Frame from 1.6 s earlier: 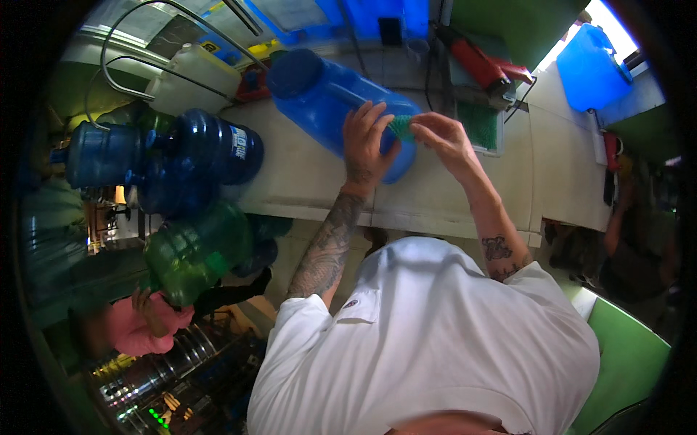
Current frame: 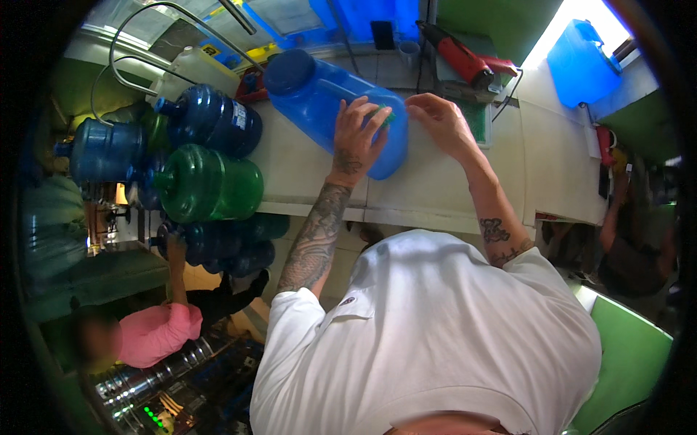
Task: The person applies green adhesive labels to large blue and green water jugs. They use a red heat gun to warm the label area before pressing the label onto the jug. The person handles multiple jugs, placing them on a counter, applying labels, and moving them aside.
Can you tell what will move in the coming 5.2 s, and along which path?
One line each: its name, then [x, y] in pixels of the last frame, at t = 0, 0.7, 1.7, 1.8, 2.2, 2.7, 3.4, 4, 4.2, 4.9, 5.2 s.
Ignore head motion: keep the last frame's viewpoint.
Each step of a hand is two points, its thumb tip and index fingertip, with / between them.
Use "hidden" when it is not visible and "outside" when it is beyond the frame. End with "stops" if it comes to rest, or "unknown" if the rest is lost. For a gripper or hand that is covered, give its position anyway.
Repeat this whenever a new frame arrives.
red heat gun: [460, 57] [460, 57] [489, 114] [489, 128] [486, 139] [488, 109] [481, 82] [487, 104] [479, 77] [462, 64] [462, 64]
small plastic drawer of green seals: [470, 123] [462, 110] [459, 111] [458, 111] stops
left hand: [388, 127]/[391, 110] [387, 126]/[391, 112] [385, 131]/[387, 117] [386, 131]/[388, 118] [390, 127]/[389, 113] [389, 126]/[376, 106] [374, 136]/[372, 120] [373, 106]/[377, 94] [394, 119]/[382, 100] [392, 122]/[385, 112] [392, 122]/[385, 110]
right hand: [410, 111]/[408, 104] [462, 148]/[466, 142] [496, 149]/[484, 138] [501, 166]/[487, 155] [500, 173]/[485, 162] [513, 140]/[504, 130] [509, 106]/[499, 101] [510, 128]/[496, 126] [495, 108]/[497, 108] [462, 128]/[466, 106] [459, 125]/[463, 108]

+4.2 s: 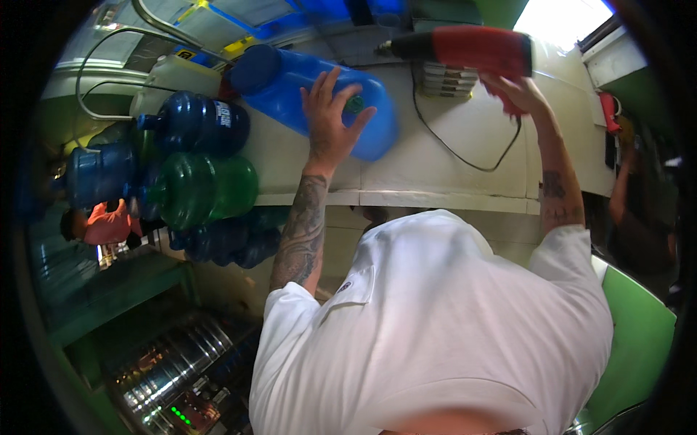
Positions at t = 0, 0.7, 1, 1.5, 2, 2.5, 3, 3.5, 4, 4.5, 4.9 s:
blue rectangular water jug: [314, 98] [315, 95] [316, 95] [304, 95] [302, 97] [297, 100] stops
red heat gun: [463, 48] [441, 35] stops
small green seal sleeve: hidden hidden hidden hidden [452, 89] [366, 103] stops
small green seal sleeve: hidden hidden hidden hidden hidden hidden hidden hidden [436, 81] [414, 85] [409, 84]
left hand: [369, 106]/[356, 86] [369, 108]/[360, 98] [369, 108]/[360, 96] [377, 110]/[367, 93] [376, 116]/[367, 89] [362, 119]/[368, 94] [364, 119]/[370, 100] [363, 117]/[370, 100] [356, 116]/[370, 95] [360, 118]/[372, 94] [364, 114]/[372, 94]
right hand: [485, 80]/[488, 79] [453, 101]/[455, 77] [450, 98]/[453, 79] [459, 93]/[464, 95] [443, 84]/[446, 81] [360, 114]/[368, 91] [457, 85]/[459, 84] [466, 94]/[466, 93] [441, 89]/[438, 81] [409, 87]/[409, 88] [410, 90]/[415, 79]

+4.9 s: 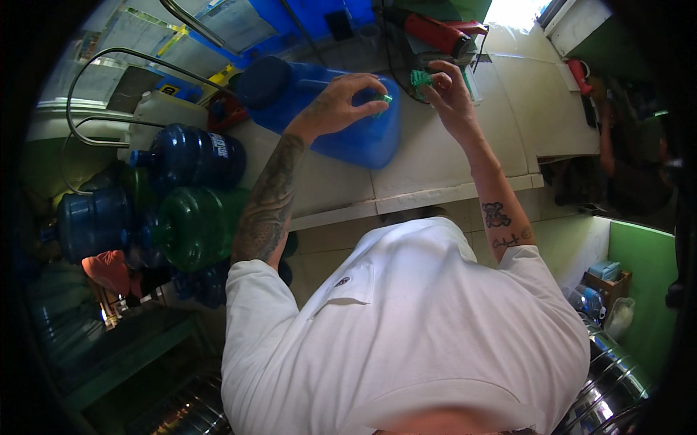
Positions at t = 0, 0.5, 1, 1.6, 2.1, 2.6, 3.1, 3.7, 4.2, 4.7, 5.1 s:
red heat gun: [433, 34] [433, 34] [433, 34] [433, 34] [433, 34] [433, 34] [433, 34] [433, 34] [433, 34] [422, 33] [413, 31]
small green seal sleeve: [420, 79] [406, 87] [445, 159] [439, 169] [428, 88] [414, 83] [379, 96] stops
left hand: [385, 113]/[388, 94] [383, 117]/[384, 92] [380, 115]/[381, 91] [374, 118]/[377, 94] [377, 116]/[382, 93] [380, 115]/[382, 93] [380, 116]/[380, 91] [381, 116]/[377, 84] [380, 116]/[379, 100] stops
right hand: [422, 86]/[423, 76] [411, 92]/[412, 90] [439, 87]/[440, 85] [446, 172]/[447, 169] [427, 99]/[429, 95] [417, 92]/[424, 90] [395, 97]/[397, 94] [388, 102]/[388, 99] [435, 97]/[431, 96] [482, 29]/[473, 23] [445, 40]/[431, 25]

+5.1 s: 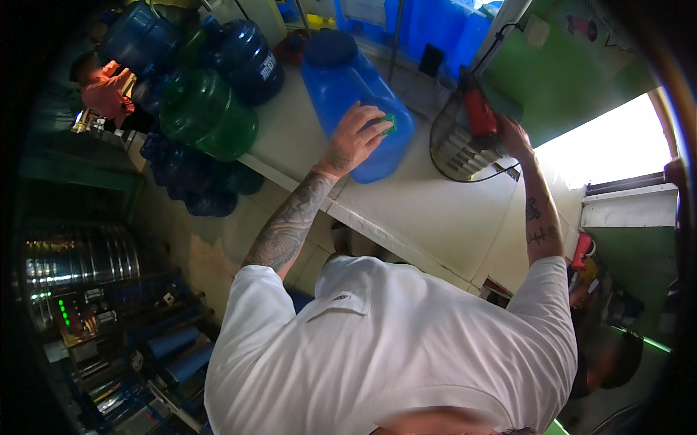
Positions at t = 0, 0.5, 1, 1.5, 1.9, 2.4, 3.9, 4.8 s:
red heat gun: [477, 109] [469, 168] [477, 168] [486, 164] [477, 145] [484, 154] [496, 184] [490, 113]
left hand: [382, 137]/[391, 124] [381, 138]/[388, 125] [382, 136]/[389, 124] [385, 135]/[382, 114] [375, 139]/[365, 118] [345, 107]/[343, 96] [393, 110]/[405, 111] [324, 24]/[328, 26]
right hand: [493, 134]/[494, 115] [464, 202]/[464, 193] [477, 199]/[472, 188] [488, 195]/[485, 181] [500, 185]/[506, 161] [491, 189]/[498, 175] [489, 214]/[489, 209] [464, 107]/[468, 90]

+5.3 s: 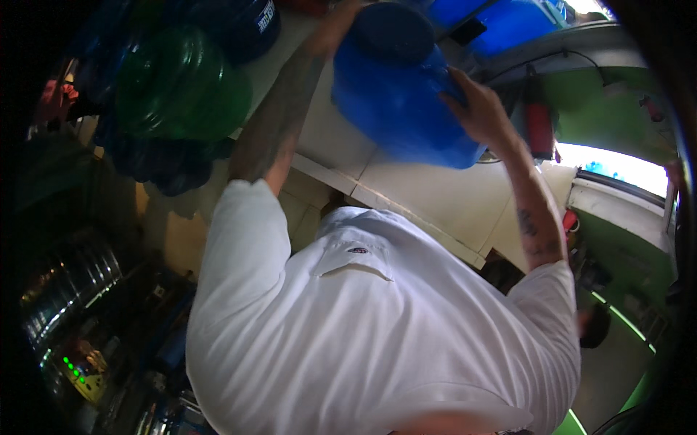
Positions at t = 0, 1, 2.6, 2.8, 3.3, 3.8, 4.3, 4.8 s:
blue rectangular water jug: [405, 96] [414, 101] [422, 111] stops
dark blue jug lid: [392, 34] [404, 108] [430, 96] [447, 115] [456, 131] [461, 139] stops
large green seal band: hidden hidden hidden hidden [526, 171] [526, 186] [514, 163] [483, 118]
small plastic drawer of green seals: [496, 156] [480, 148] [470, 141] [479, 147] [494, 166] stops
left hand: outside [386, 139]/[374, 109] [424, 139]/[452, 91] [436, 146]/[456, 100] [440, 161]/[483, 130] [490, 179]/[508, 152] [500, 133]/[504, 116] [445, 97]/[461, 81]
right hand: [443, 94]/[444, 67] [473, 157]/[481, 143] [478, 149]/[477, 147] [491, 150]/[492, 146] [521, 183]/[526, 178] [528, 182]/[528, 172] [533, 182]/[524, 162] [499, 143]/[499, 135]

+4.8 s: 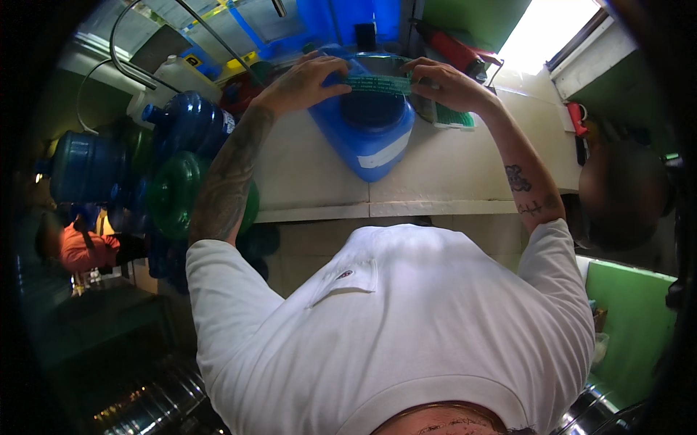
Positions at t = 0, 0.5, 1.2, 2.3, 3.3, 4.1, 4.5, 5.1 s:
red heat gun: [451, 50] [451, 50] [454, 54] [495, 116] [479, 66] [506, 186] [507, 186] [515, 115]
large green seal band: [378, 80] [379, 109] stops
left hand: [346, 91]/[347, 73] [360, 109]/[359, 95] [373, 93]/[351, 64] [384, 132]/[337, 109] [362, 133]/[338, 110] [331, 89]/[331, 77] [326, 82]/[334, 75] [365, 127]/[327, 85]
right hand: [411, 86]/[410, 81] [421, 95]/[411, 91] [479, 70]/[475, 66] [496, 141]/[485, 132] [498, 88]/[489, 82] [511, 210]/[506, 200] [519, 214]/[514, 200] [522, 145]/[515, 136]

